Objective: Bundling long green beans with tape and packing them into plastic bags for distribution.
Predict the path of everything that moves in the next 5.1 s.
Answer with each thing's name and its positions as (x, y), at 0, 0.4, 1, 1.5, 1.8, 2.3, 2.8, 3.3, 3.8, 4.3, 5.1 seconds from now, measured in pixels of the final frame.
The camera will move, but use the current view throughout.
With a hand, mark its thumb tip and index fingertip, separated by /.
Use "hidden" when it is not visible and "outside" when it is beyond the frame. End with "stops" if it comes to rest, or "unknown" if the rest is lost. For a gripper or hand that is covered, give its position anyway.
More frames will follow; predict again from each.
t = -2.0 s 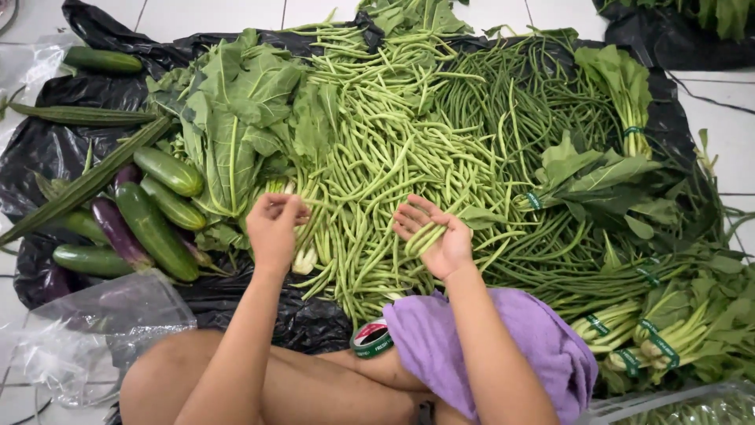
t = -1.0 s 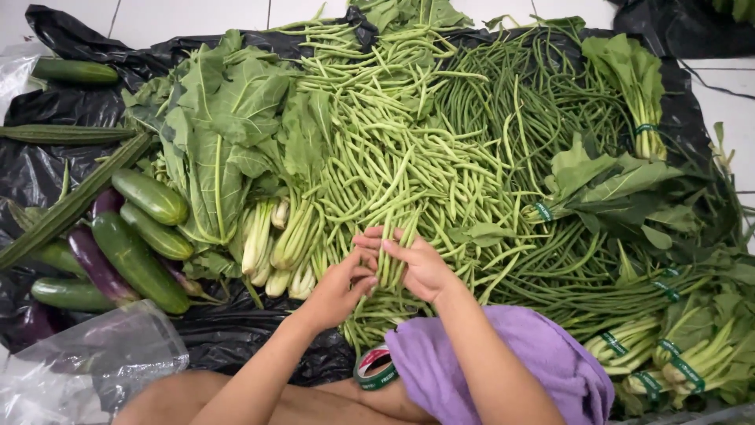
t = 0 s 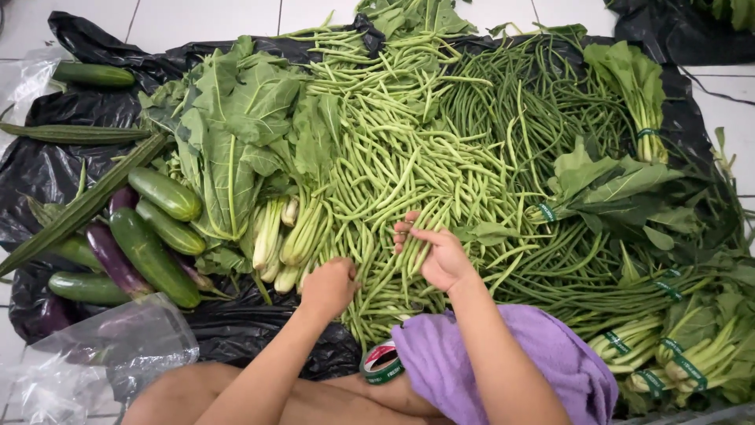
bunch of light green beans: (420, 240) (416, 243) (396, 243) (404, 242) (401, 241) (389, 245) (386, 243) (396, 244) (414, 243) (418, 253) (413, 253)
left hand: (354, 286)/(349, 280) (355, 257)/(349, 249) (361, 246)/(358, 258) (343, 275)/(322, 276) (329, 273)/(320, 266) (347, 243)/(340, 234) (368, 251)/(362, 248) (318, 265)/(316, 268) (317, 281)/(309, 277) (322, 244)/(328, 246) (352, 270)/(348, 278)
right hand: (415, 230)/(411, 217) (410, 228)/(399, 214) (391, 238)/(379, 223) (402, 229)/(393, 215) (398, 230)/(390, 216) (382, 238)/(376, 221) (371, 246)/(371, 226) (387, 239)/(382, 220) (411, 228)/(402, 214) (415, 226)/(407, 222) (414, 214)/(406, 212)

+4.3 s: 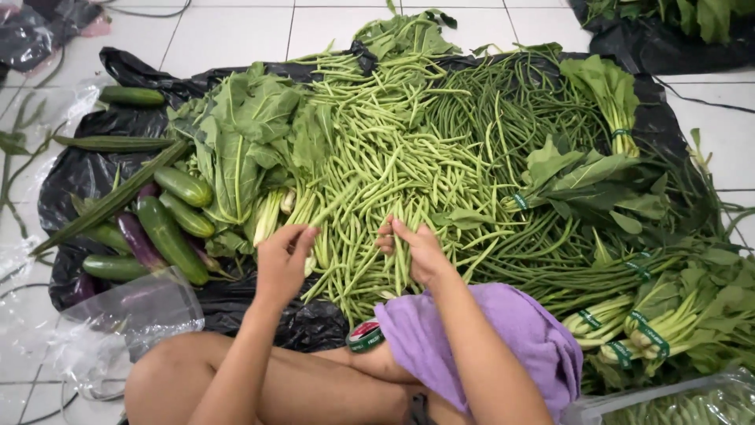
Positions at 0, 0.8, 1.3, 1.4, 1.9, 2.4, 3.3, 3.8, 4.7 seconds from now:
bunch of light green beans: (402, 246) (399, 246) (411, 237) (409, 238) (379, 244) (368, 249) (402, 244) (385, 243) (395, 245)
left hand: (312, 229)/(318, 233) (345, 262)/(342, 272) (322, 290)/(324, 290) (324, 285)/(325, 288) (339, 240)/(334, 230) (343, 244)/(348, 237) (316, 244)/(319, 242) (347, 225)/(336, 211) (333, 235)/(331, 235)
right hand: (398, 220)/(393, 219) (398, 210)/(392, 210) (398, 210)/(395, 219) (395, 212)/(391, 220) (363, 227)/(357, 219) (363, 224)/(359, 225) (392, 211)/(387, 218) (381, 214)/(371, 214) (391, 216)/(384, 214)

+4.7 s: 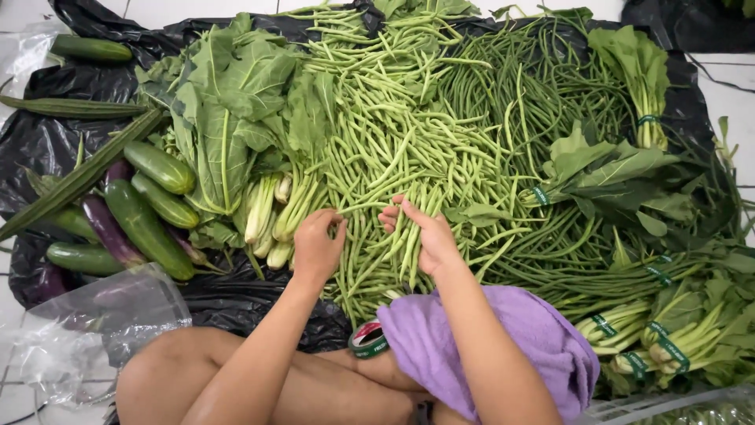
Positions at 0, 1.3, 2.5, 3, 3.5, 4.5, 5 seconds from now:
bunch of light green beans: (410, 234) (413, 237) (384, 265) (376, 263) (355, 256) (330, 253) (336, 244)
left hand: (342, 221)/(340, 220) (377, 239)/(376, 240) (389, 287)/(389, 252) (396, 256)/(393, 263) (375, 240)/(359, 233) (360, 236)/(356, 242) (367, 242)/(359, 232)
right hand: (408, 203)/(399, 199) (403, 206)/(402, 208) (355, 263)/(358, 244) (390, 241)/(381, 266) (385, 258)/(364, 251) (390, 248)/(368, 254) (376, 248)/(352, 246)

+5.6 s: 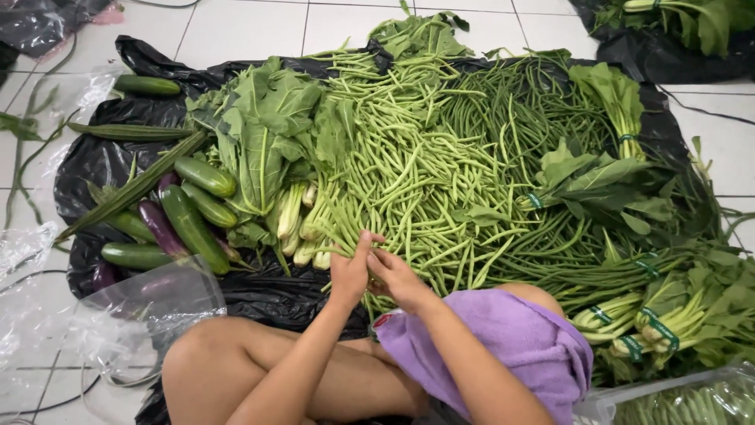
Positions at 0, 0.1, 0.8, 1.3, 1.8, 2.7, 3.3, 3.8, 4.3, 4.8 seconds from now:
bunch of light green beans: (354, 246) (356, 249) (335, 253) (353, 258) (342, 252) (334, 241) (344, 245) (345, 241) (352, 245) (355, 247)
purple cloth: (490, 348) (490, 348) (490, 348) (491, 362) (536, 297) (402, 269) (403, 272) (428, 260) (407, 264) (406, 279)
left hand: (367, 236)/(377, 241) (376, 243)/(378, 240) (344, 229)/(350, 251) (366, 235)/(364, 256) (363, 239)/(362, 242) (337, 254)/(335, 235) (362, 244)/(356, 242) (360, 239)/(362, 236) (367, 250)/(357, 233) (375, 251)/(360, 234)
right hand: (366, 259)/(362, 258) (363, 276)/(360, 261) (408, 292)/(417, 278) (536, 346)/(563, 326) (614, 275)/(584, 246) (347, 293)/(338, 249) (418, 224)/(409, 220) (419, 253)/(411, 239) (381, 279)/(369, 259) (381, 287)/(368, 263)

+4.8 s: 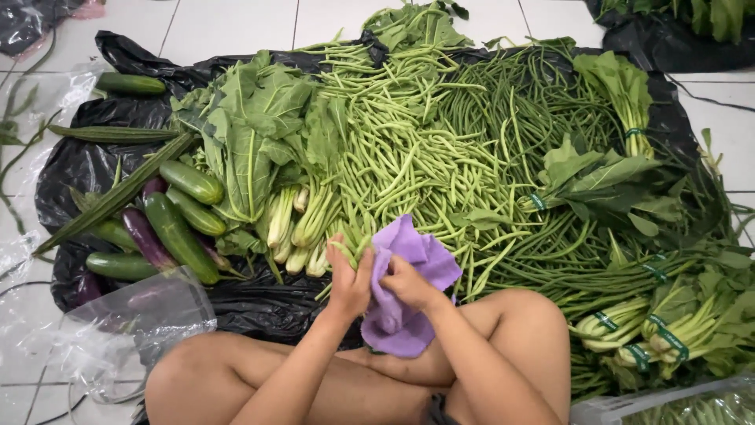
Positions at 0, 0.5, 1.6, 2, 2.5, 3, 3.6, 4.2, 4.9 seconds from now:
bunch of light green beans: (352, 248) (373, 269) (343, 249) (335, 255) (312, 270) (358, 287) (395, 292) (337, 264) (350, 249)
purple cloth: (405, 283) (404, 304) (386, 307) (384, 301) (401, 302) (406, 299) (410, 297) (380, 307) (391, 317)
left hand: (373, 253)/(358, 234) (399, 288)/(398, 279) (370, 250)/(374, 254) (339, 231)/(350, 242) (287, 229)/(309, 251) (371, 267)/(373, 268) (380, 248)/(381, 242) (327, 244)/(352, 241) (359, 238)/(362, 235)
right hand: (381, 287)/(368, 262) (395, 307)/(374, 271) (363, 296)/(352, 276) (367, 297)/(362, 281) (380, 316)/(368, 301) (367, 325)/(359, 312) (397, 277)/(393, 271) (373, 269)/(372, 270) (382, 310)/(370, 290)

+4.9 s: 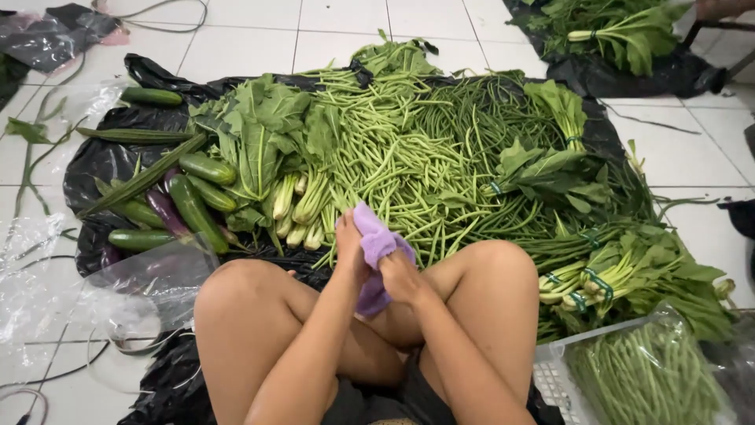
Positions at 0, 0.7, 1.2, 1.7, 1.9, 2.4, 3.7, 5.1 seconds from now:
bunch of light green beans: (343, 216) (354, 206) (321, 198) (325, 205) (326, 205) (324, 210) (341, 228) (348, 246)
purple cloth: (377, 251) (384, 249) (408, 250) (377, 299) (375, 296) (386, 235) (397, 219) (391, 222)
left hand: (350, 205)/(352, 210) (367, 196)/(353, 203) (337, 194)/(335, 194) (339, 198)/(336, 202) (338, 194)/(339, 200) (328, 194)/(334, 199) (338, 227)/(354, 228) (336, 229)/(350, 230)
right hand: (370, 249)/(360, 240) (379, 241)/(368, 235) (378, 268)/(379, 259) (361, 298)/(366, 292) (358, 291)/(357, 289) (424, 196)/(390, 204) (353, 235)/(353, 210) (360, 247)/(352, 221)

